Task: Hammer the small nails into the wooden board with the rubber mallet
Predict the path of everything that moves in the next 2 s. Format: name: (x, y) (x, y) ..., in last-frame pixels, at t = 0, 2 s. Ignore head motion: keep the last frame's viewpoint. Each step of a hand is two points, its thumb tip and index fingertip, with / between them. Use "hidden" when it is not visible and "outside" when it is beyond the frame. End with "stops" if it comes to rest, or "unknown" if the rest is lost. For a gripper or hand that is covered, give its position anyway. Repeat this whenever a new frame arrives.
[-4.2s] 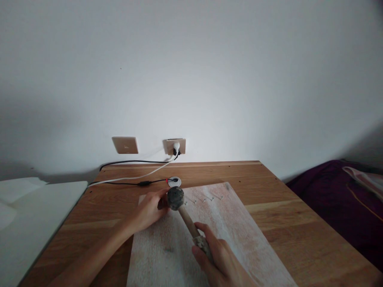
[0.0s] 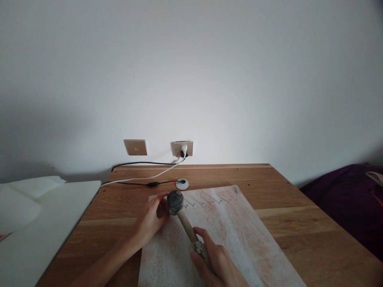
rubber mallet with wooden handle: (186, 225) (295, 229)
right hand: (194, 252)/(190, 232) (305, 255)/(294, 248)

